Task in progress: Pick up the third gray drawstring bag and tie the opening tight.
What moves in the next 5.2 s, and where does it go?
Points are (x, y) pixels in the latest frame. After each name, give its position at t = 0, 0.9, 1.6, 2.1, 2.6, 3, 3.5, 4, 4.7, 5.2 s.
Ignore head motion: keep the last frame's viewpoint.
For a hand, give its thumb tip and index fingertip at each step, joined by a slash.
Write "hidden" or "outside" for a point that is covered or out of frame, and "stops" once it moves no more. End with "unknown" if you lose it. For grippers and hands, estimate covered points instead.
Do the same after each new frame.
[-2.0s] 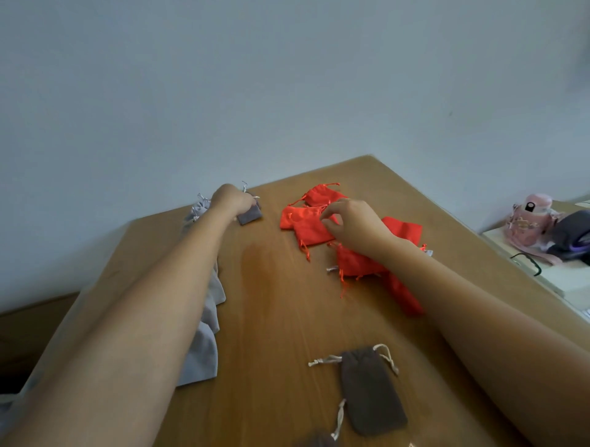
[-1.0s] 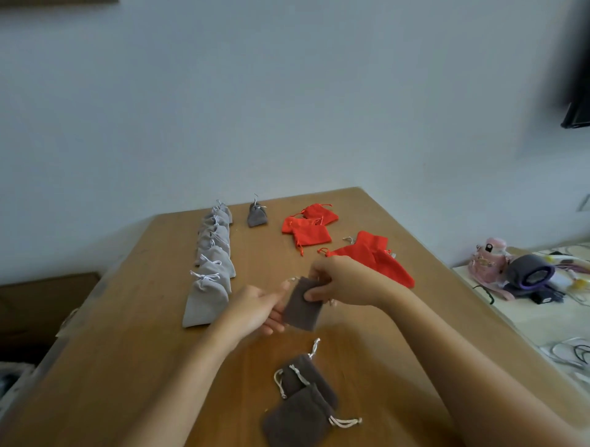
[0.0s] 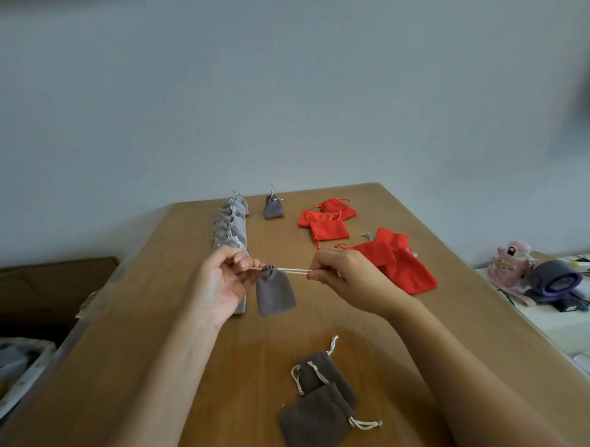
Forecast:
dark gray drawstring bag: (275, 291) (280, 321) (310, 305) (307, 296) (305, 290) (306, 301) (295, 293) (301, 283) (326, 246) (293, 301)
left hand: (241, 250)/(234, 263) (281, 268)/(288, 284) (288, 273)/(299, 286) (284, 279)/(293, 274) (292, 303)/(294, 294) (304, 305)/(270, 294) (283, 267)/(284, 252) (291, 269)/(287, 270) (308, 275)/(304, 282) (292, 270)/(293, 274)
right hand: (307, 272)/(313, 277) (293, 274)/(289, 275) (290, 279)/(285, 274) (291, 280)/(285, 265) (296, 303)/(289, 294) (310, 312)/(299, 303) (299, 303)/(288, 289) (300, 265)/(287, 271) (330, 246)/(322, 247) (300, 265)/(293, 267)

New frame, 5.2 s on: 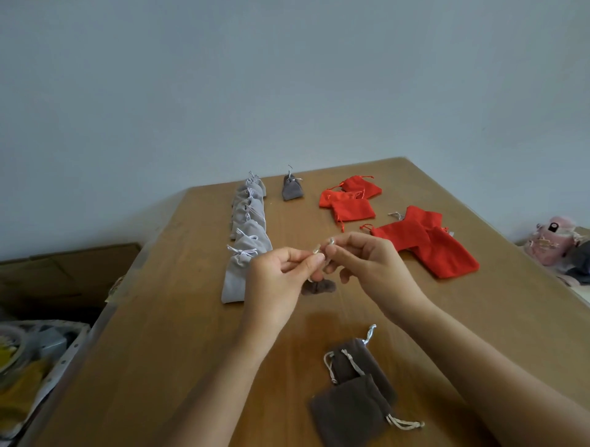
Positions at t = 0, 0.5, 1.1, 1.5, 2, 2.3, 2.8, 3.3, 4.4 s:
dark gray drawstring bag: (319, 287) (351, 293) (328, 280) (325, 276) (324, 272) (310, 247) (337, 288) (328, 300) (344, 297)
left hand: (319, 255)/(319, 259) (330, 276)/(342, 286) (318, 263)/(323, 273) (316, 269)/(313, 268) (313, 265)/(313, 264) (309, 262)/(296, 252) (309, 267)/(292, 263) (308, 265)/(300, 275) (327, 274)/(305, 289)
right hand: (327, 249)/(319, 251) (323, 254)/(317, 250) (322, 265)/(319, 262) (324, 254)/(324, 256) (328, 254)/(327, 258) (323, 263)/(322, 262) (319, 273)/(319, 265) (325, 266)/(325, 272) (341, 266)/(338, 273)

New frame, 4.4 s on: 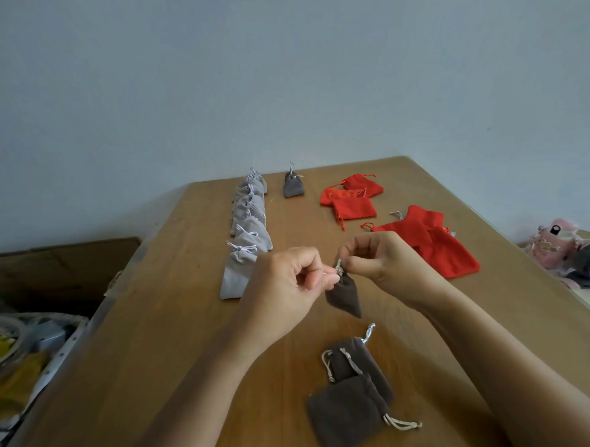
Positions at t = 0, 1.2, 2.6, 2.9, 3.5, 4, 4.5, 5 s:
dark gray drawstring bag: (344, 295) (318, 285) (324, 310) (328, 319) (342, 320) (332, 305) (334, 292) (336, 278)
left hand: (327, 271)/(304, 286) (300, 247)/(299, 254) (316, 281)/(317, 286) (320, 294)/(316, 291) (321, 298)/(327, 295) (328, 275)/(315, 291) (344, 289)/(333, 286) (331, 262)/(334, 277)
right hand: (341, 264)/(339, 270) (331, 258)/(324, 256) (317, 275)/(314, 274) (316, 282)/(310, 282) (312, 286)/(306, 284) (320, 282)/(316, 276) (323, 276)/(328, 269) (326, 264)/(346, 260)

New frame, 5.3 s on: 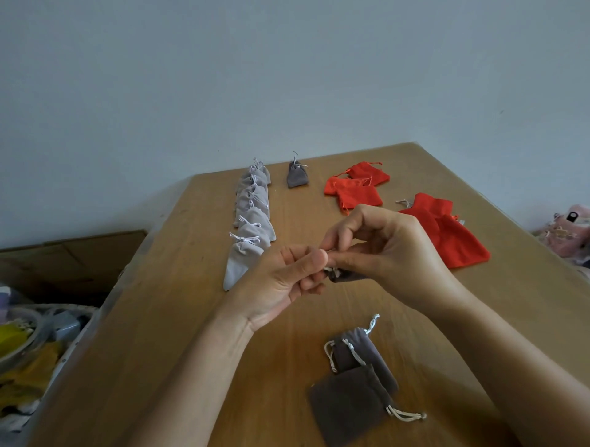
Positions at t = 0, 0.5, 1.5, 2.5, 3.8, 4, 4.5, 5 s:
dark gray drawstring bag: (345, 275) (356, 288) (341, 268) (324, 287) (335, 292) (338, 290) (326, 268) (320, 266)
left hand: (331, 256)/(337, 268) (329, 264)/(330, 283) (322, 237)/(323, 245) (305, 268)/(301, 256) (320, 274)/(321, 262) (320, 261)/(323, 256) (314, 251)/(317, 254) (316, 247)/(318, 248)
right hand: (326, 258)/(346, 252) (325, 268)/(334, 256) (327, 249)/(332, 246) (307, 266)/(306, 267) (310, 260)/(322, 258) (319, 246)/(327, 253) (321, 253)/(317, 247) (326, 256)/(324, 252)

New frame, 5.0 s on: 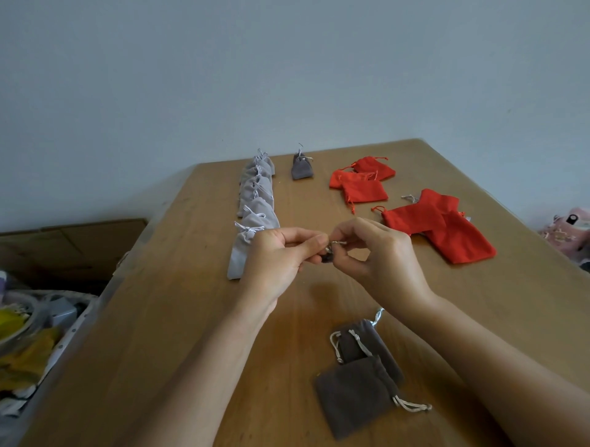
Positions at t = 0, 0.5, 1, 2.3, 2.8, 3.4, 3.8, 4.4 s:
dark gray drawstring bag: (328, 256) (315, 256) (317, 268) (343, 292) (365, 268) (340, 235) (300, 166) (305, 173)
left hand: (325, 238)/(327, 238) (319, 234)/(325, 232) (316, 254)/(318, 251) (321, 264)/(298, 255) (343, 238)/(359, 248) (333, 231)/(331, 237) (284, 170)/(288, 171) (290, 176)/(281, 176)
right hand: (335, 246)/(333, 242) (333, 247)/(329, 241) (319, 260)/(315, 256) (325, 261)/(327, 259) (347, 231)/(348, 217) (343, 212)/(339, 213) (363, 205)/(365, 192) (357, 208)/(360, 200)

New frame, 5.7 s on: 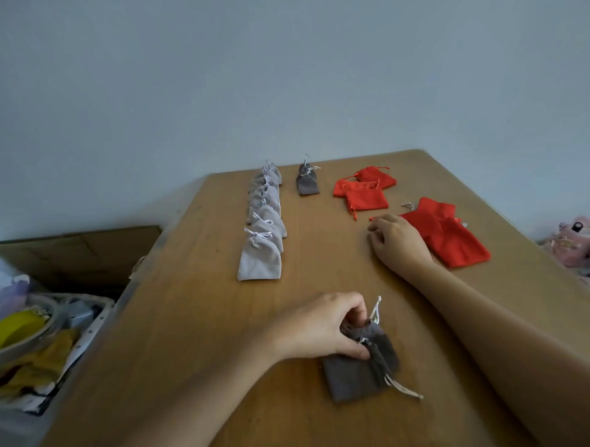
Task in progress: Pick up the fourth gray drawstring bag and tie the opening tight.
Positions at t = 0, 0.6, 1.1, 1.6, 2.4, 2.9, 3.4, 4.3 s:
dark gray drawstring bag: (371, 343) (335, 255) (345, 252) (357, 246) (381, 245) (345, 262) (332, 273) (346, 258)
dark gray drawstring bag: (353, 375) (324, 289) (323, 301) stops
left hand: (372, 354)/(363, 324) (324, 250)/(329, 239) (330, 243)/(320, 243) (326, 250)/(329, 242) (366, 265)/(356, 278) (322, 236)/(328, 240) (329, 244)/(335, 249) (320, 241)/(332, 244)
right hand: (377, 234)/(372, 231) (374, 236)/(363, 229) (344, 221)/(327, 242) (362, 212)/(350, 214) (405, 197)/(400, 198) (350, 224)/(345, 236) (333, 246)/(323, 241) (331, 260)/(327, 253)

